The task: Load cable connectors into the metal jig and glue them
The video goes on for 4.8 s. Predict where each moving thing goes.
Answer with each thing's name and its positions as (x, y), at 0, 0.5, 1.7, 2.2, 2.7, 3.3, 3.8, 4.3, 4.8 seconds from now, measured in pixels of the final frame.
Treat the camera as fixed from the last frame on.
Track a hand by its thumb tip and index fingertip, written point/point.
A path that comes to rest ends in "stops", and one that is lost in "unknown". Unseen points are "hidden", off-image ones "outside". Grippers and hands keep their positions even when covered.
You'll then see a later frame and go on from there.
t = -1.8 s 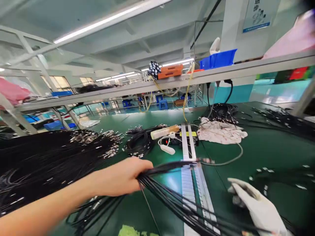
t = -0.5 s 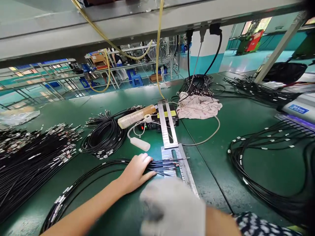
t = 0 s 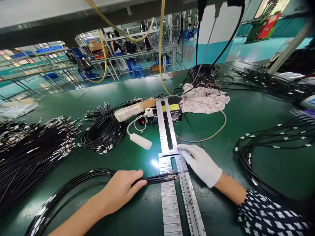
bundle of black cables with connectors: (49, 205) (58, 194) (87, 173) (90, 170) (84, 175) (57, 203) (72, 188) (77, 185) (73, 190)
left hand: (146, 181)/(135, 189) (151, 180)/(151, 183) (161, 161)/(168, 163) (163, 161)/(169, 163) (155, 167)/(168, 162) (150, 182)/(149, 185) (149, 169)/(160, 167) (149, 167)/(162, 165) (149, 174)/(163, 167)
right hand: (183, 153)/(177, 148) (192, 161)/(187, 154) (190, 162)/(184, 157) (190, 163)/(183, 158) (191, 164)/(181, 156) (193, 168)/(184, 161) (193, 168)/(185, 161) (193, 168)/(184, 162) (193, 171)/(180, 162)

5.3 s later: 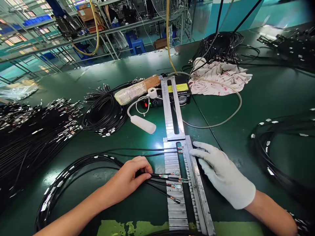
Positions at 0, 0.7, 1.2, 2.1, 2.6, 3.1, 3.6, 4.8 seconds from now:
bundle of black cables with connectors: (54, 190) (70, 175) (73, 174) (52, 189) (66, 181) (75, 174) (69, 181) (42, 209)
left hand: (149, 173)/(150, 178) (161, 156)/(167, 157) (155, 157)/(165, 156) (157, 173)/(159, 178) (164, 161)/(174, 160) (165, 164)/(173, 160) (166, 163)/(175, 157) (161, 171)/(164, 177)
right hand: (203, 161)/(192, 152) (202, 159)/(191, 151) (202, 159)/(192, 151) (209, 168)/(194, 155) (205, 164)/(194, 153) (206, 165)/(191, 156) (204, 165)/(189, 157) (208, 172)/(194, 162)

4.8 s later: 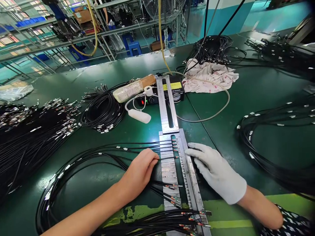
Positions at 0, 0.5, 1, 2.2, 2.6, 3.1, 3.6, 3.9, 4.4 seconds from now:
bundle of black cables with connectors: (50, 187) (61, 177) (64, 174) (41, 203) (42, 203) (55, 185) (68, 170) (73, 165) (77, 162)
left hand: (156, 160)/(159, 165) (154, 157)/(161, 155) (154, 156)/(163, 154) (167, 160)/(176, 155) (160, 178)/(164, 176) (152, 178)/(158, 182) (159, 160)/(167, 158) (160, 158)/(167, 157) (163, 158)/(168, 158)

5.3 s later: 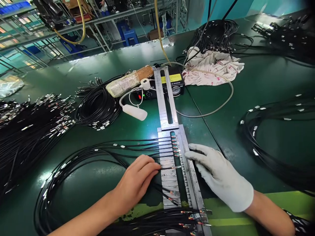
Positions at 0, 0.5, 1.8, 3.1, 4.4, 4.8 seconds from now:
bundle of black cables with connectors: (47, 187) (54, 176) (53, 179) (50, 184) (47, 183) (41, 188)
left hand: (155, 172)/(162, 171) (159, 163)/(165, 160) (153, 171)/(161, 166) (146, 173)/(164, 171) (150, 178)/(165, 171) (165, 120)/(162, 120)
right hand: (200, 162)/(187, 154) (198, 161)/(186, 153) (198, 161)/(186, 153) (197, 163)/(187, 155) (195, 160)/(190, 153) (186, 160)/(187, 164)

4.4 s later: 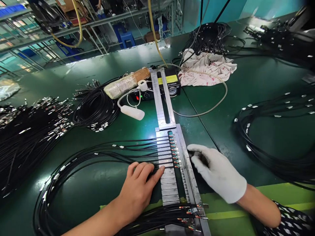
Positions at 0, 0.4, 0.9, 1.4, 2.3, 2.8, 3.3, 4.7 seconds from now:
bundle of black cables with connectors: (47, 185) (41, 190) (41, 190) (43, 187) (46, 183) (61, 164) (74, 154) (77, 153)
slotted metal jig with hinged lid: (171, 139) (169, 139) (176, 132) stops
left hand: (149, 177)/(164, 169) (162, 121)/(160, 120) (169, 114)/(167, 115) unknown
right hand: (192, 158)/(187, 151) (183, 159)/(184, 162) (189, 147)/(190, 150) (189, 150)/(190, 152) (190, 154)/(189, 147) (196, 148)/(191, 146) (198, 148)/(190, 146) (206, 162)/(190, 156)

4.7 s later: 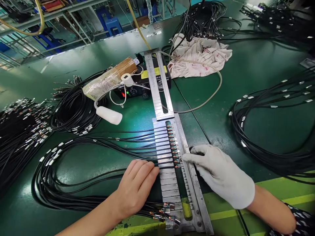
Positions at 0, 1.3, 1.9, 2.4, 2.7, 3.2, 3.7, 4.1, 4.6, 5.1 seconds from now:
bundle of black cables with connectors: (43, 170) (36, 182) (40, 179) (44, 176) (43, 176) (25, 194) (32, 186) (36, 185) (33, 187) (27, 198)
left hand: (152, 176)/(160, 171) (139, 211)/(140, 216) (148, 188)/(161, 179) (148, 189)/(159, 176) (147, 184)/(160, 175) (141, 207)/(147, 202) (129, 212)/(135, 213) (112, 210)/(118, 207) (106, 216)/(111, 223) (146, 194)/(153, 189)
right hand: (199, 162)/(183, 157) (199, 163)/(184, 158) (200, 162)/(184, 158) (199, 162)/(184, 157) (199, 162)/(184, 157) (204, 174)/(189, 165) (203, 171)/(190, 162) (202, 172)/(191, 162) (202, 172)/(191, 162) (201, 170)/(189, 161)

